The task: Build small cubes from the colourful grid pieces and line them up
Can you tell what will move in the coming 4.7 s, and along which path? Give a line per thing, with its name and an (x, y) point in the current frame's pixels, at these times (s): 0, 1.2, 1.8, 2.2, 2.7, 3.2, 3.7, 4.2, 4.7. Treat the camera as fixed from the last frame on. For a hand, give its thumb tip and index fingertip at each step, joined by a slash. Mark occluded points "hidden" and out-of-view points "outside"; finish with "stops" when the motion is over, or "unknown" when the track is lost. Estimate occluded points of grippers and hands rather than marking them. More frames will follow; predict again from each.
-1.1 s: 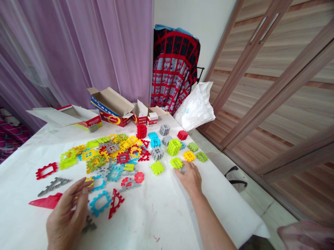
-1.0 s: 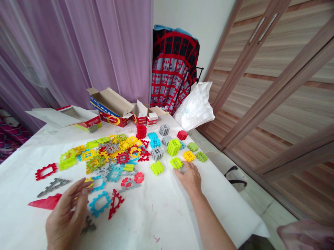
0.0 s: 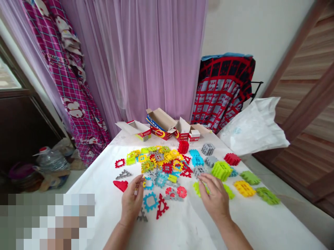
lime green square piece with round hole: (131, 157) (131, 154) (176, 188) (181, 179) (184, 189) (180, 182) (183, 184) (228, 189) (226, 189)
left hand: (142, 184)/(142, 177) (135, 155)/(134, 155) (178, 190)/(175, 187) (180, 190)/(176, 187) (183, 189)/(177, 190) (183, 186)/(174, 189) (187, 189)/(179, 191) (157, 188)/(153, 182) (150, 190)/(148, 182)
right hand: (201, 181)/(198, 177) (195, 183)/(189, 179) (183, 191)/(180, 183) (188, 183)/(190, 184) (189, 183)/(187, 179) (188, 194)/(188, 182) (187, 193)/(189, 180) (230, 195)/(236, 192) (229, 197)/(234, 193)

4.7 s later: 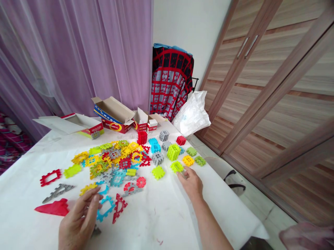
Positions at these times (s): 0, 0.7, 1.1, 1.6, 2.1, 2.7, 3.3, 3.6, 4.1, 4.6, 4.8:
solid lime green square piece: (73, 171) (73, 171) (73, 171) (73, 171) (73, 171) (72, 172) (119, 177) (148, 187) (153, 186) (159, 172) (158, 172)
left hand: (99, 199)/(98, 190) (100, 199)/(99, 190) (100, 199)/(99, 190) (100, 198)/(100, 190) (84, 188)/(88, 182) (68, 178)/(68, 182) (114, 175)/(109, 179) (144, 184)/(141, 188) (147, 188)/(146, 189) (144, 192)/(141, 191) (144, 193)/(141, 192)
right hand: (179, 173)/(183, 168) (179, 173)/(182, 169) (179, 173)/(182, 169) (179, 173)/(183, 169) (176, 173)/(175, 169) (170, 177)/(166, 176) (165, 182)/(160, 179) (155, 195)/(156, 176) (158, 193)/(155, 178) (165, 178)/(159, 167) (165, 176)/(158, 167)

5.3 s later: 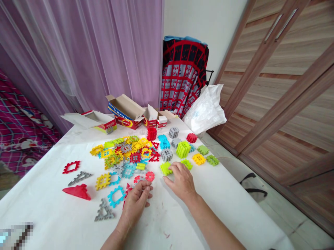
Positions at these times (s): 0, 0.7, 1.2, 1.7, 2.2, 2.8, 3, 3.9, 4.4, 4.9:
olive green square frame piece: (112, 160) (112, 160) (112, 160) (112, 160) (112, 160) (112, 160) (111, 162) (149, 177) (153, 180) (154, 178)
left hand: (152, 186)/(150, 185) (153, 187)/(150, 186) (153, 186)/(151, 186) (152, 186)/(150, 186) (152, 188)/(151, 187) (121, 171)/(121, 164) (111, 165)/(108, 157) (145, 175)/(149, 177) (152, 182)/(153, 182) (155, 182)/(155, 179)
right hand: (167, 175)/(168, 170) (169, 173)/(169, 170) (170, 173)/(169, 171) (170, 173)/(169, 170) (160, 187)/(158, 190) (155, 192)/(152, 198) (155, 192)/(152, 196) (161, 184)/(159, 172) (159, 187)/(158, 173) (158, 187)/(159, 172)

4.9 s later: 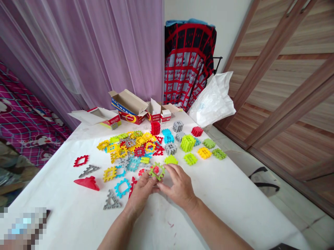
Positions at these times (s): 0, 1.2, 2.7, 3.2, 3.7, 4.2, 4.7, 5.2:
olive green square frame piece: (157, 172) (220, 152) stops
left hand: (158, 176)/(159, 173) (159, 178)/(159, 177) (158, 178)/(158, 177) (149, 177)/(149, 175) unknown
right hand: (162, 180)/(162, 166) (221, 156)/(224, 152) (221, 156)/(224, 151) (224, 154)/(227, 151) (230, 155)/(229, 150) (165, 139)/(161, 137) (135, 137)/(136, 135) (134, 133)/(133, 134)

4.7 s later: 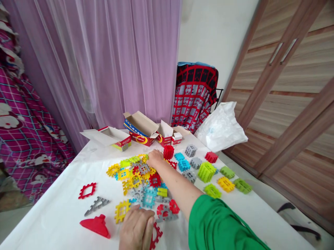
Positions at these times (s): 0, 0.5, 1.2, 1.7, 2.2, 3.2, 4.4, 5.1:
olive green square piece with round hole: (145, 158) (147, 153) (162, 211) (164, 209) (172, 225) (195, 193) (243, 183) (243, 183)
left hand: (150, 219)/(155, 218) (148, 216)/(152, 213) (159, 213)/(157, 222) (163, 217)/(157, 216) (174, 230)/(166, 229) (161, 217)/(157, 215) (164, 220)/(159, 218) (162, 221)/(158, 218)
right hand: (148, 161)/(148, 158) (149, 157)/(147, 157) (165, 196)/(162, 202) (170, 206)/(165, 202) (171, 212)/(167, 210) (202, 200)/(203, 186) (247, 186)/(247, 182) (247, 187)/(247, 182)

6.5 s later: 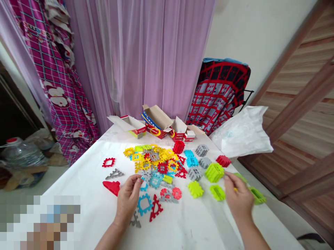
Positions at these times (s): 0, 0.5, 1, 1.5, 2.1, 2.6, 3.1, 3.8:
grey square window piece: (154, 156) (152, 156) (158, 156) (153, 183) (157, 183) (156, 184) (155, 182) (197, 172)
left hand: (140, 180)/(141, 178) (139, 178)/(139, 176) (141, 179)/(141, 176) (152, 184)/(150, 184) (154, 186)/(151, 184) (153, 185)/(149, 186) (151, 184)/(145, 185) (147, 179)/(147, 179)
right hand: (225, 178)/(222, 174) (154, 163)/(150, 152) (159, 157)/(157, 153) (156, 177)/(153, 172) (163, 182)/(158, 176) (163, 184)/(163, 179) (159, 191)/(160, 182) (202, 176)/(206, 176)

